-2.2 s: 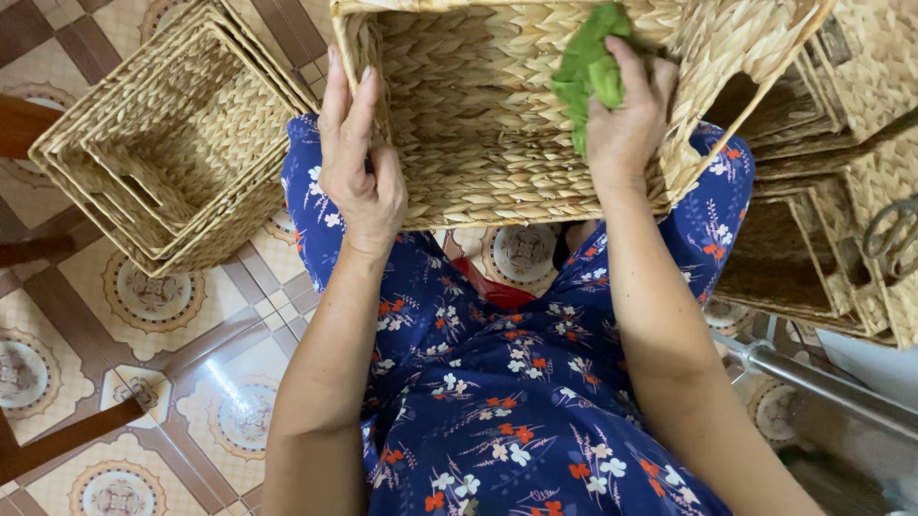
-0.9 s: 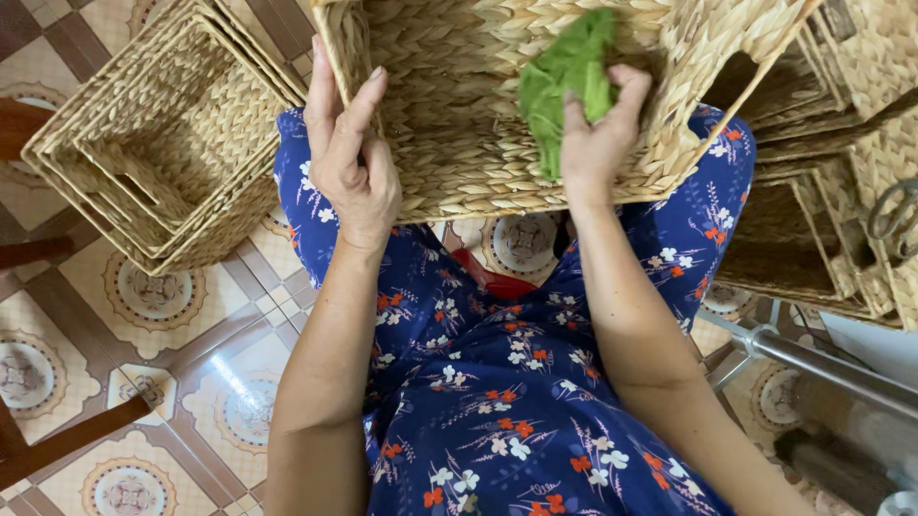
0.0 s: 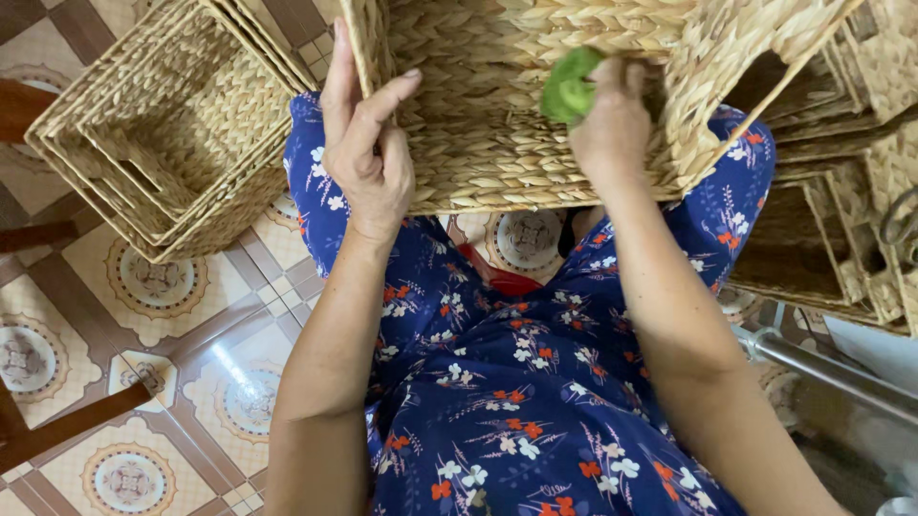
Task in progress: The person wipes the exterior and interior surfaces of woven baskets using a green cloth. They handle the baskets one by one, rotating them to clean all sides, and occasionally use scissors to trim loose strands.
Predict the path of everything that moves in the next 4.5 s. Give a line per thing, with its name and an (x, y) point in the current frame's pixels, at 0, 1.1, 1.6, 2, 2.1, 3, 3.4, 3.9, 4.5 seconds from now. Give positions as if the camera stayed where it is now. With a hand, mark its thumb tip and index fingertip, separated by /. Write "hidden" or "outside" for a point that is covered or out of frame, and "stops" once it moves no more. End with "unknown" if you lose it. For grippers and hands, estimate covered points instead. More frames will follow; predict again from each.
green cloth: (571, 86) (705, 115) (630, 174) (640, 158) (668, 141) (513, 97) (510, 105) (485, 124) (493, 123)
large woven basket: (559, 89) (533, 73) (524, 88) (517, 102) (515, 104) (534, 103) (532, 103) (531, 106) (523, 109)
right hand: (579, 121)/(599, 71) (708, 146)/(786, 30) (635, 191)/(669, 124) (644, 172)/(696, 112) (652, 165)/(714, 115) (533, 125)/(514, 88) (537, 127)/(509, 95) (513, 142)/(480, 123) (524, 149)/(488, 134)

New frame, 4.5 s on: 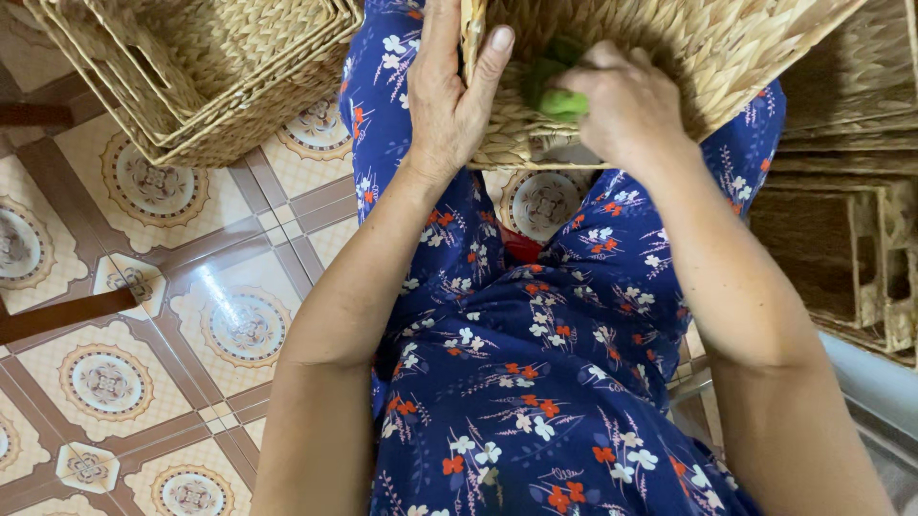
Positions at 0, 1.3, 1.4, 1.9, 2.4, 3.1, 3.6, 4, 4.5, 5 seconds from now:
green cloth: (555, 83) (590, 81) (609, 58) (583, 76) (579, 101) (568, 75) (519, 76) (600, 84) (593, 106) (556, 131)
large woven basket: (610, 69) (620, 63) (616, 68) (615, 69) (618, 69) (619, 70) (625, 63) (637, 67) (626, 70) (615, 79)
right hand: (582, 118)/(546, 95) (618, 119)/(612, 72) (624, 108)/(618, 55) (607, 125)/(602, 80) (576, 143)/(578, 94) (594, 106)/(581, 66) (537, 119)/(512, 71) (607, 128)/(613, 86) (608, 155)/(589, 115) (577, 185)/(548, 150)

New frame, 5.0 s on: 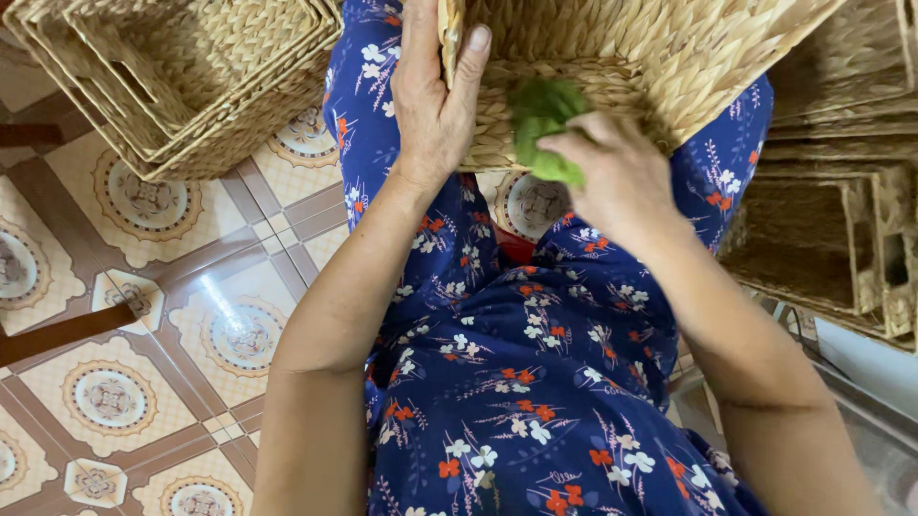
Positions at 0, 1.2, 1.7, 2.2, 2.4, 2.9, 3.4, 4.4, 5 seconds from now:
green cloth: (546, 126) (686, 120) (607, 175) (583, 189) (634, 152) (495, 66) (578, 76) (489, 74) (505, 107)
large woven basket: (602, 72) (640, 35) (645, 46) (651, 64) (653, 52) (659, 65) (661, 60) (652, 59) (652, 68)
left hand: (482, 30)/outside outside outside unknown
right hand: (569, 180)/(539, 145) (704, 153)/(730, 84) (636, 202)/(647, 135) (609, 213)/(609, 160) (648, 167)/(660, 108) (512, 90)/(506, 47) (587, 96)/(575, 55) (514, 116)/(498, 85) (534, 149)/(510, 113)

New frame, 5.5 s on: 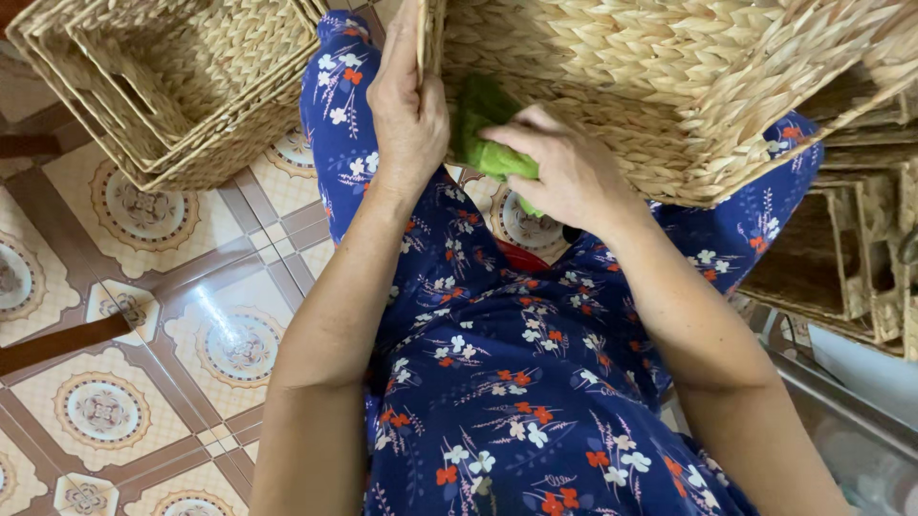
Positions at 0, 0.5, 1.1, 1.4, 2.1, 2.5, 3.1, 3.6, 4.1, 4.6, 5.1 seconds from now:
green cloth: (491, 132) (636, 145) (608, 125) (646, 115) (664, 149) (586, 159) (595, 106) (625, 118) (470, 80) (522, 112) (576, 133)
large woven basket: (638, 89) (631, 90) (626, 97) (628, 98) (626, 98) (621, 100) (625, 95) stops
right hand: (520, 176)/(497, 138) (648, 175)/(649, 141) (612, 125)/(625, 123) (659, 135)/(668, 124) (659, 194)/(684, 166) (593, 204)/(602, 160) (595, 123)/(610, 105) (623, 139)/(643, 123) (489, 109)/(485, 63) (529, 138)/(529, 111) (587, 169)/(580, 124)

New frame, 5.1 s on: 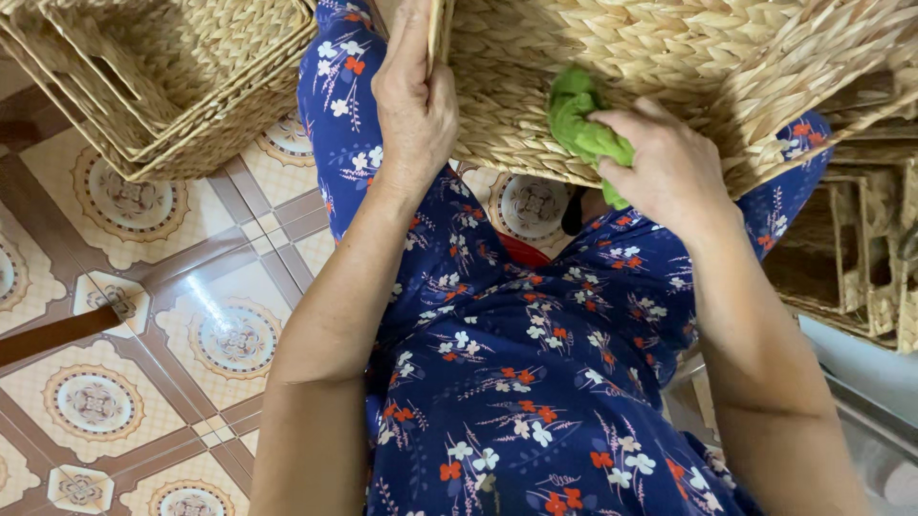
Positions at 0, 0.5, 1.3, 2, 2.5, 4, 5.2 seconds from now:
green cloth: (585, 126) (494, 129) (576, 133) (540, 143) (703, 183) (888, 151) outside
large woven basket: (645, 89) (637, 86) (621, 92) (609, 79) (606, 61) outside outside
small woven basket: hidden hidden hidden hidden hidden (604, 140) (567, 55)
left hand: (425, 70)/outside (422, 67)/outside (423, 57)/outside (418, 65)/outside (418, 58)/outside outside (518, 75)/(509, 54)
right hand: (597, 163)/(590, 116) (504, 184)/(496, 134) (580, 185)/(591, 131) (542, 198)/(549, 150) (711, 205)/(744, 163) (899, 154)/outside unknown

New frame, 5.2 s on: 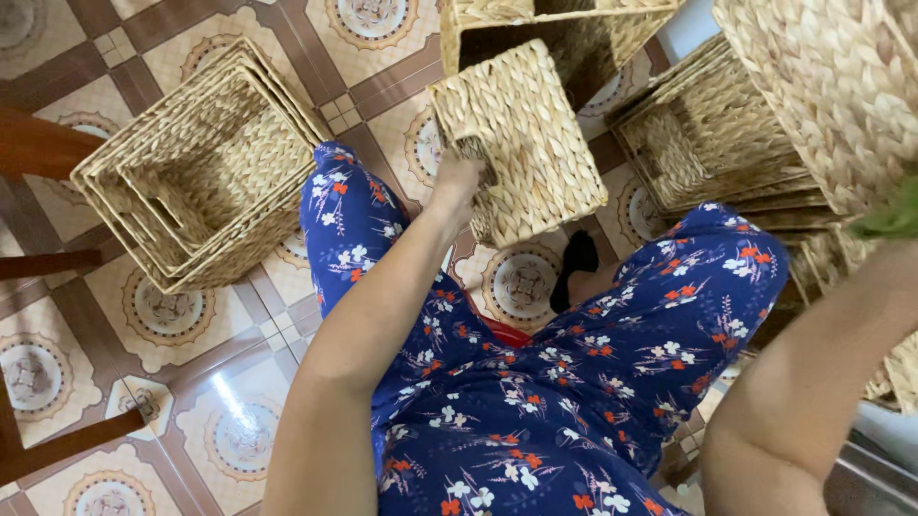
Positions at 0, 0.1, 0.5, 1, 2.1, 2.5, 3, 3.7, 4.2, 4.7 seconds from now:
green cloth: (844, 148) (850, 144) (664, 132) (640, 138) (579, 50) (559, 144) (590, 213) (544, 263) (691, 217) (714, 200)
small woven basket: (516, 143) (529, 142) (504, 180) (506, 163) (282, 116) (230, 115) (258, 122) (507, 140) (532, 230) (527, 224)
medium woven basket: (556, 36) (556, 36) (556, 36) (556, 36) (589, 8) (535, 40) (584, 108) (379, 30) (519, 103) (519, 103)
left hand: (481, 161)/(474, 145) (490, 161)/(489, 146) (521, 172)/(521, 167) (471, 166)/(477, 165) (162, 166)/(181, 156) (86, 199)/(92, 168) (128, 170)/(128, 140) (418, 116)/(434, 108) (572, 169)/(579, 165) (420, 109)/(451, 122)

